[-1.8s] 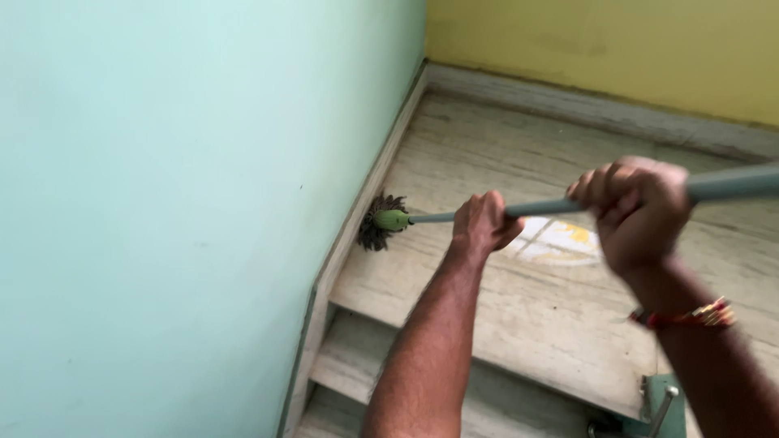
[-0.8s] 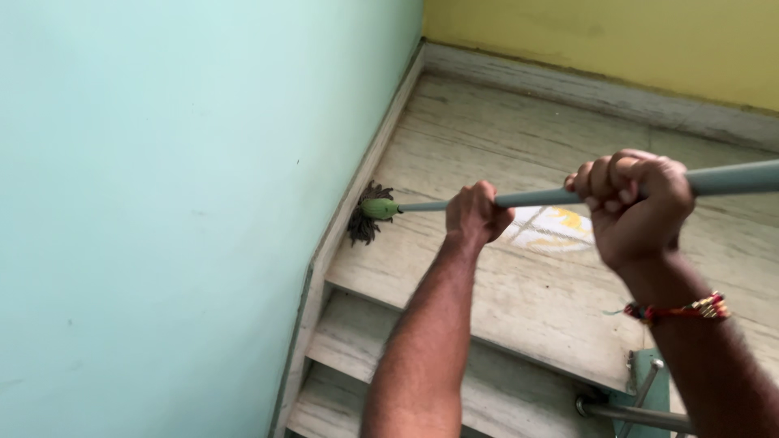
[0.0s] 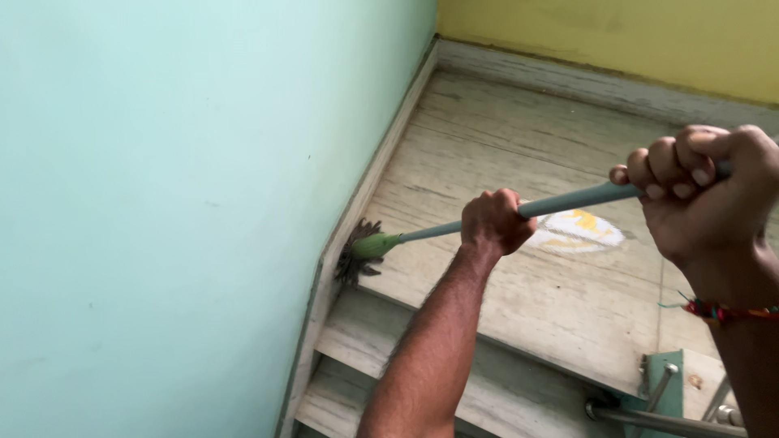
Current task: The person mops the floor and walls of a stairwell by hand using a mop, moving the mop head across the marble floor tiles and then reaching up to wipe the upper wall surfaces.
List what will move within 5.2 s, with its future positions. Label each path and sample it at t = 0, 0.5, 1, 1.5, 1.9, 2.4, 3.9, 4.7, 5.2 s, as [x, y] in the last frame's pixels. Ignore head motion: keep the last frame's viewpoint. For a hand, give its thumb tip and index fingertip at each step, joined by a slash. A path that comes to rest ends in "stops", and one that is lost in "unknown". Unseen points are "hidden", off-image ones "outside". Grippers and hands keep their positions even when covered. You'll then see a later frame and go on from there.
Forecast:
string mop with grey handle and green head: [453, 227] [464, 226] [553, 256] [679, 304] [607, 260] [627, 281] [705, 311] outside [764, 318]
left hand: [525, 209]/[513, 224] [536, 211]/[521, 228] [640, 246]/[623, 257] outside/[771, 332] [708, 250]/[684, 270] [761, 280]/[723, 294] outside outside outside
right hand: [701, 138]/[712, 175] [713, 141]/[721, 179] outside outside outside outside outside outside outside

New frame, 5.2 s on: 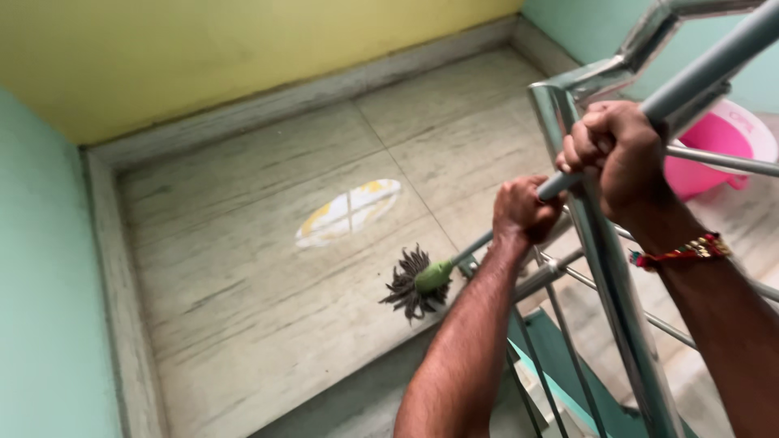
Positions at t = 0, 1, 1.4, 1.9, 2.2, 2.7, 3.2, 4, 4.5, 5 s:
string mop with grey handle and green head: [486, 238] [467, 253] [461, 238] [470, 245] [399, 274] [407, 276] [472, 251] [374, 272] [349, 231] [317, 276]
left hand: [561, 191]/[552, 201] [543, 200]/[531, 212] [533, 201]/[524, 210] [543, 209]/[534, 219] [468, 237]/[462, 244] [483, 237]/[469, 250] [551, 238]/[543, 237] [449, 241]/[437, 250] [407, 232]/[401, 235] [376, 247]/[373, 253]
right hand: [592, 116]/[611, 143] [567, 122]/[587, 147] [562, 150]/[574, 178] [600, 144]/[613, 166] [522, 177]/[537, 198] [529, 202]/[547, 226] [606, 197]/[620, 225] [492, 205]/[502, 228] [431, 216]/[440, 235] [409, 190]/[426, 206]

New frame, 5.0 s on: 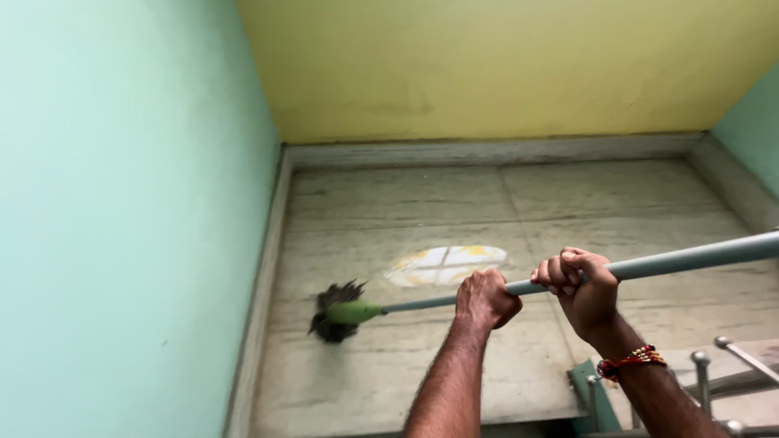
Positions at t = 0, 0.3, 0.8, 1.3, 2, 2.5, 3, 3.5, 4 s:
string mop with grey handle and green head: [448, 301] [389, 336] [449, 338] [593, 354] [663, 372] [502, 370] [523, 340] [649, 339] [606, 346]
left hand: [505, 295]/[499, 299] [456, 311]/[446, 324] [527, 302]/[514, 317] [693, 318]/[675, 333] outside/[759, 355] [623, 312]/[610, 319] [610, 298]/[599, 313] [738, 334]/[740, 337] [703, 321]/[687, 333]
right hand: [568, 257]/[581, 276] [502, 273]/[518, 294] [585, 264]/[606, 288] [773, 268]/outside outside [709, 216]/[734, 249] [697, 231]/[724, 261] outside outside

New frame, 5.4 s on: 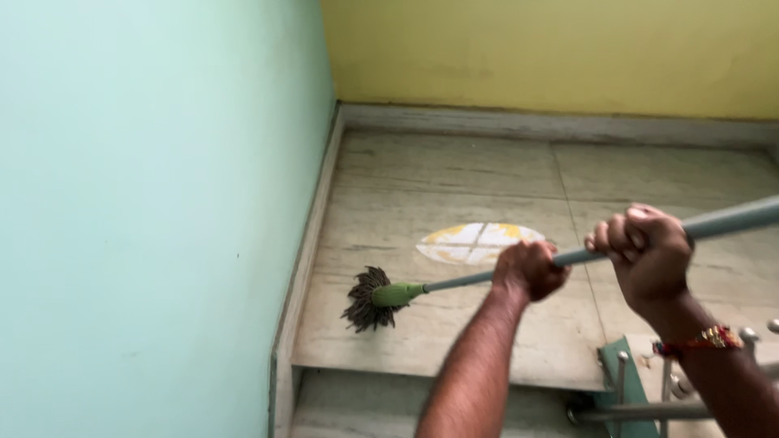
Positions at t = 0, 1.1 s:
string mop with grey handle and green head: [486, 276] [397, 240]
left hand: [566, 261]/[553, 265] [454, 234]/[448, 236]
right hand: [643, 213]/[651, 235] [480, 214]/[490, 227]

